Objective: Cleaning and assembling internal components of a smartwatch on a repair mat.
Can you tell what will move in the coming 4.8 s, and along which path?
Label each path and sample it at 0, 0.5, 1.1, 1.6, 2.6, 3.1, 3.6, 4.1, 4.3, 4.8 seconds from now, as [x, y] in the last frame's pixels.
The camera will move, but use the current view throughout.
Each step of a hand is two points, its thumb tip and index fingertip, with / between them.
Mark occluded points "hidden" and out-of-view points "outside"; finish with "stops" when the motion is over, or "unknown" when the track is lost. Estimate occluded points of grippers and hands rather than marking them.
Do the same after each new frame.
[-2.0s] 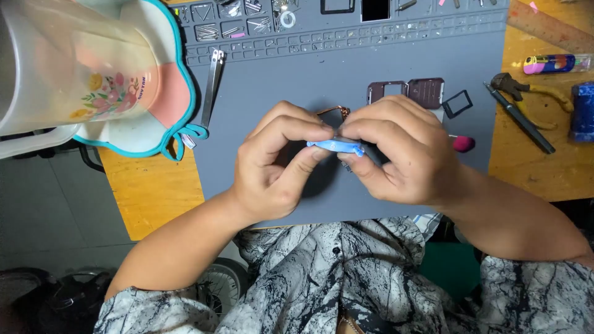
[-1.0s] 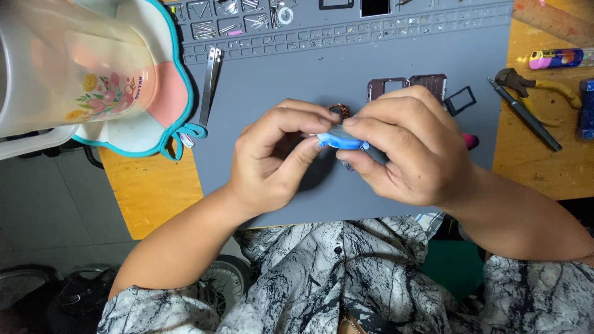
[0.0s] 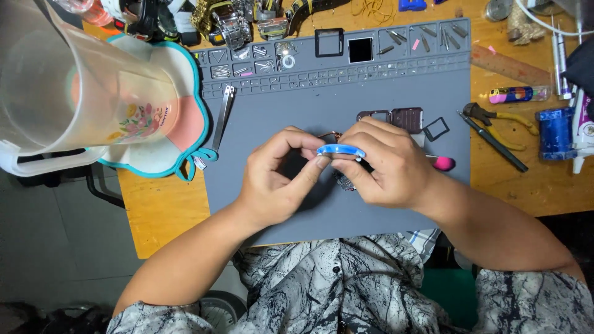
round blue watch case: [340, 151] [336, 158] [337, 161] [337, 151] [335, 154] [334, 151] [333, 156] [336, 154] [343, 145] [312, 133]
left hand: [324, 157]/[322, 145] [330, 164]/[328, 152] [328, 162]/[330, 155] [321, 155]/[322, 148] [319, 157]/[322, 147] [327, 163]/[324, 144] [325, 163]/[326, 151] [326, 162]/[322, 153] [318, 153]/[312, 136] [310, 142]/[313, 131]
right hand: [333, 154]/[340, 160] [341, 157]/[339, 148] [338, 158]/[334, 152] [338, 155]/[335, 142] [342, 152]/[334, 141] [333, 155]/[325, 146] [342, 154]/[338, 145] [337, 154]/[337, 147] [342, 145]/[341, 135] [355, 142]/[342, 106]

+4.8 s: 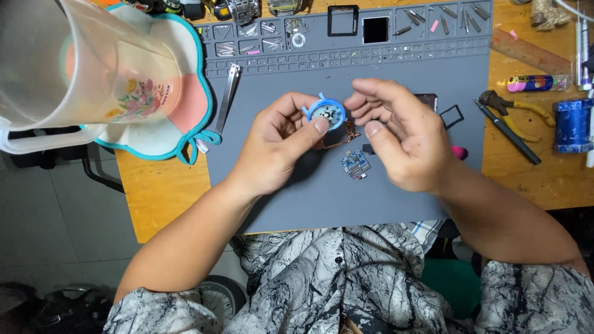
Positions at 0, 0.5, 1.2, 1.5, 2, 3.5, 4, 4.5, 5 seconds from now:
round blue watch case: [326, 114] [303, 103] [307, 108] [307, 104] [309, 105] [281, 96] [277, 93] stops
left hand: [324, 123]/[326, 112] [303, 99]/[306, 98] [310, 103]/[312, 102] [308, 102]/[310, 99] [311, 101]/[313, 100] [285, 92]/[271, 59] [281, 107]/[272, 55] [326, 131]/[326, 93] [316, 137]/[341, 111]
right hand: [370, 125]/[359, 85] [363, 286]/[342, 273] [321, 224]/[327, 220] [324, 219]/[331, 212] [319, 226]/[323, 216] [417, 76]/[438, 88] [435, 71]/[476, 98] [424, 84]/[441, 98] [416, 87]/[420, 81]

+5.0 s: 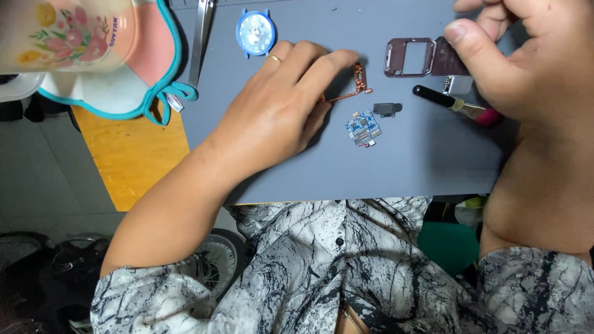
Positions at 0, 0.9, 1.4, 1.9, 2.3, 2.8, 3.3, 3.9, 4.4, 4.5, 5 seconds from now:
copper smartwatch frame: [345, 82] [344, 79] [345, 81] [333, 73] [322, 84] [323, 74] [333, 77] [298, 94] [304, 76] [345, 120] [373, 150]
small blue circuit board: [363, 128] [362, 133] [350, 102] [363, 96] [375, 97] [375, 97] [375, 97] [375, 97] [375, 97] [375, 97] hidden
dark navy cleaning cloth: outside outside outside outside outside outside outside outside [489, 173] [467, 182] [410, 208]
left hand: [317, 93]/[353, 57] [326, 90]/[353, 49] [329, 97]/[358, 49] [323, 99]/[352, 57] [313, 107]/[344, 36] [324, 91]/[343, 39] [328, 98]/[340, 39] [275, 105]/[281, 50] [291, 85]/[301, 37] [333, 127]/[355, 84] [340, 181]/[362, 125]
right hand: [459, 22]/[467, 13] [357, 117]/[364, 118] [373, 100]/[373, 99] [387, 93]/[377, 97] [417, 76]/[409, 54] outside outside outside [526, 173]/[499, 130] [499, 174]/[492, 136] [420, 155]/[394, 132]

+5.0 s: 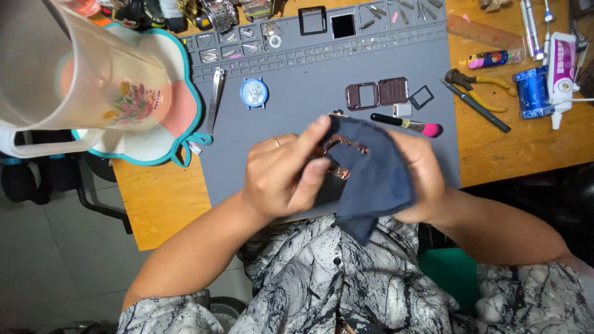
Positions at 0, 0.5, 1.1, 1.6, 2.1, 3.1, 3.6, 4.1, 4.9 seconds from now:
copper smartwatch frame: [343, 156] [346, 81] [332, 93] [327, 118] [336, 124] hidden hidden hidden [312, 103]
dark navy cleaning cloth: [367, 174] [344, 99] [335, 99] [348, 114] [355, 115] [365, 98] [353, 108] [360, 109] [352, 110]
left hand: [317, 157]/[322, 120] [307, 90]/[299, 49] [315, 111]/[288, 69] [302, 107]/[283, 74] [324, 125]/[335, 112] [325, 117]/[332, 105] [318, 106]/[328, 86] [322, 113]/[332, 99] [317, 107]/[322, 102]
right hand: [373, 150]/[354, 139] [340, 99]/[337, 81] [341, 99]/[336, 88] [339, 121]/[325, 101] [335, 123]/[321, 114] [357, 71]/[347, 96] [338, 100]/[347, 98] [347, 87]/[351, 98] [337, 102]/[342, 94]

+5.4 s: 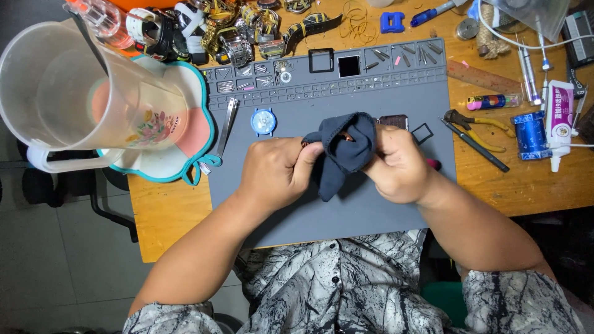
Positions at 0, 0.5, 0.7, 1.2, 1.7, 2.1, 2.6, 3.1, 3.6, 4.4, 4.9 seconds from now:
copper smartwatch frame: [330, 140] [341, 141] [339, 138] [341, 138] [341, 139] [344, 136] [342, 128] hidden hidden hidden hidden
dark navy cleaning cloth: [342, 148] [343, 159] [346, 166] [347, 173] [352, 166] [349, 157] [361, 143] [349, 160] [347, 163] [343, 160] [341, 158]
left hand: [319, 144]/[298, 171] [320, 147]/[300, 186] [323, 149]/[305, 189] [326, 148]/[316, 183] [325, 157]/[310, 186] [322, 149]/[304, 174] [318, 146]/[320, 135] [312, 149]/[318, 149] [324, 159]/[322, 157] [322, 143]/[334, 133] [314, 150]/[321, 161]
right hand: [343, 146]/[335, 151] [332, 155]/[340, 158] [334, 162]/[343, 161] [342, 148]/[340, 161] [339, 149]/[347, 142] [342, 144]/[361, 160] [359, 120]/[368, 127] [340, 143]/[349, 145] [339, 144]/[337, 147] [342, 139]/[338, 133] [339, 145]/[339, 148]

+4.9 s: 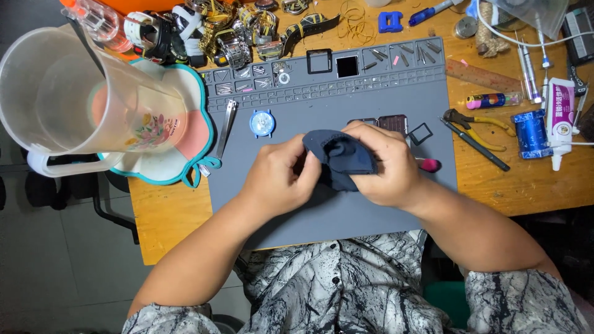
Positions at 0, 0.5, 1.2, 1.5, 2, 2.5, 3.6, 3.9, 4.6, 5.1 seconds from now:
dark navy cleaning cloth: [339, 159] [341, 156] [330, 148] [330, 146] [328, 142] [329, 141] [334, 164] [334, 166] [338, 155] [347, 159]
left hand: [312, 150]/[319, 162] [313, 149]/[303, 177] [315, 159]/[302, 185] [317, 159]/[306, 185] [323, 169]/[313, 186] [316, 161]/[309, 181] [313, 144]/[321, 150] [318, 151]/[327, 130] [286, 165]/[315, 137] [315, 175]/[324, 126]
right hand: [337, 145]/[337, 149] [332, 157]/[329, 144] [330, 157]/[323, 162] [339, 152]/[336, 168] [346, 147]/[334, 157] [336, 155]/[326, 146] [323, 188]/[322, 182] [328, 191]/[326, 183] [358, 156]/[334, 155] [351, 146]/[329, 151]

